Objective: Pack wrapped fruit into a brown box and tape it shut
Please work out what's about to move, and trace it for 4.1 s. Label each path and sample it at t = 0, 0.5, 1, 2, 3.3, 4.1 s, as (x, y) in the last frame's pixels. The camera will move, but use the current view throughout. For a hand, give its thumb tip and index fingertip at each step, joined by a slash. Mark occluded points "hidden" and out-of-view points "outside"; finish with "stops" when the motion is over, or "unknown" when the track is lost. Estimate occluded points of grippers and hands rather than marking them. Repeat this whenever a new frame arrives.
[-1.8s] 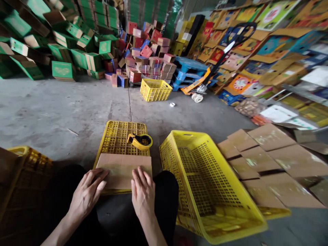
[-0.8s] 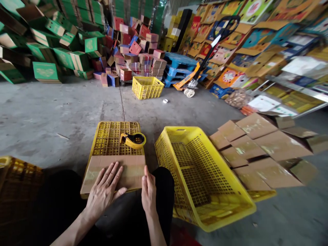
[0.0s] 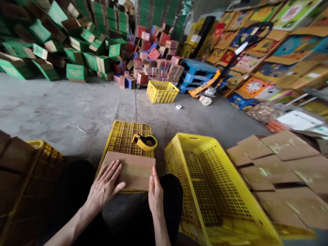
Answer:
taped brown cardboard box: (128, 172) (121, 165) (129, 169) (126, 163) (126, 165) (129, 167)
left hand: (123, 183)/(121, 164) (111, 186)/(105, 164) (139, 189)/(145, 171) (113, 186)/(120, 173) (110, 189)/(117, 177) (115, 196)/(119, 164)
right hand: (152, 177)/(154, 166) (149, 176)/(150, 167) (150, 181)/(147, 167) (120, 178)/(113, 162) (118, 183)/(111, 167) (117, 178)/(116, 162)

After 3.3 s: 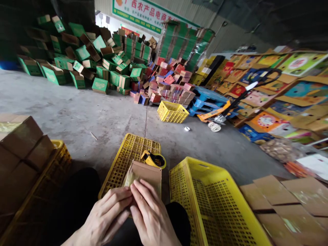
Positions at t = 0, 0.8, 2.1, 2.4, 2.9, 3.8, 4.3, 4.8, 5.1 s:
taped brown cardboard box: (143, 186) (146, 189) (144, 192) (145, 190) (150, 190) (139, 192) (140, 190) stops
left hand: (125, 210)/(134, 197) (130, 220)/(136, 184) (136, 228)/(143, 190) (135, 214)/(143, 190) (120, 221)/(125, 196) (116, 201)/(111, 180) (119, 205)/(118, 183) (112, 203)/(115, 183) (112, 202)/(110, 179)
right hand: (134, 205)/(130, 185) (134, 199)/(135, 181) (164, 195)/(161, 179) (139, 209)/(149, 183) (158, 202)/(169, 180) (166, 210)/(160, 201) (137, 207)/(148, 192) (112, 198)/(114, 182) (109, 188)/(112, 178)

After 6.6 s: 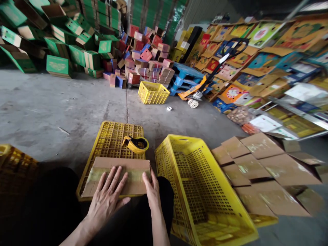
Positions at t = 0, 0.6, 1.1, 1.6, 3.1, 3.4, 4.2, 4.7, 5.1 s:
taped brown cardboard box: (118, 177) (118, 177) (118, 177) (119, 177) (120, 177) (119, 176) (120, 177) (96, 173) (124, 169)
left hand: (128, 195)/(128, 173) (128, 192)/(128, 172) (125, 191)/(127, 173) (107, 194)/(103, 169) (108, 195)/(101, 171) (109, 195)/(102, 172) (93, 197)/(84, 177) (116, 209)/(114, 177) (139, 192)/(141, 172)
right hand: (145, 172)/(148, 163) (146, 177)/(149, 166) (128, 184)/(131, 171) (139, 186)/(143, 172) (144, 180)/(152, 168) (144, 176)/(151, 168) (149, 180)/(151, 174) unknown

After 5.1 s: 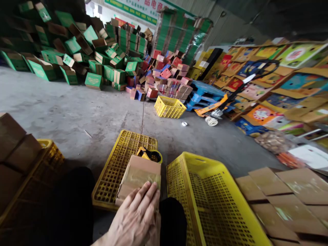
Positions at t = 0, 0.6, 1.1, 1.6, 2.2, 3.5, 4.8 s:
left hand: (153, 211)/(157, 189) (151, 215)/(150, 190) (147, 209)/(147, 191) (150, 209)/(149, 182) (141, 213)/(149, 172) (129, 201)/(134, 186) (154, 221)/(154, 187)

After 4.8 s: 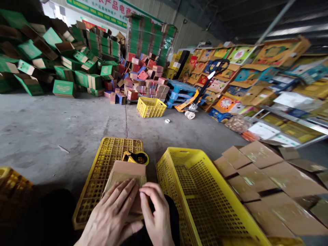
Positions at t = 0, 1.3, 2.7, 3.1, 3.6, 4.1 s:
taped brown cardboard box: (126, 189) (125, 189) (123, 190) (125, 188) (124, 185) (123, 183)
left hand: (139, 221)/(136, 187) (142, 229)/(145, 195) (140, 235)/(141, 195) (142, 232)/(141, 195) (133, 216)/(136, 194) (116, 214)/(116, 194)
right hand: (142, 195)/(138, 189) (138, 171)/(138, 167) (146, 176)/(144, 164) (144, 193)/(145, 176) (144, 197)/(141, 180) (130, 198)/(125, 182)

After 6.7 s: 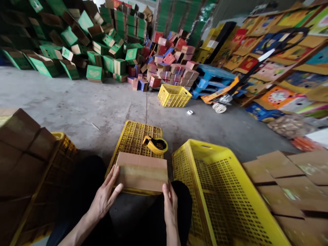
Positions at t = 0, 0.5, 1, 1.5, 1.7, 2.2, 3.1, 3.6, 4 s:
left hand: (120, 183)/(119, 166) (132, 188)/(131, 169) (143, 194)/(145, 172) (129, 194)/(132, 170) (121, 195)/(124, 172) (119, 189)/(120, 174) (115, 189)/(119, 175) (153, 192)/(155, 176) (145, 193)/(145, 173)
right hand: (165, 184)/(165, 177) (150, 185)/(157, 173) (146, 182)/(147, 171) (144, 182)/(147, 170) (144, 183)/(148, 170) (123, 175)/(128, 163) (154, 180)/(158, 168) (155, 182)/(160, 169) (155, 180)/(161, 168)

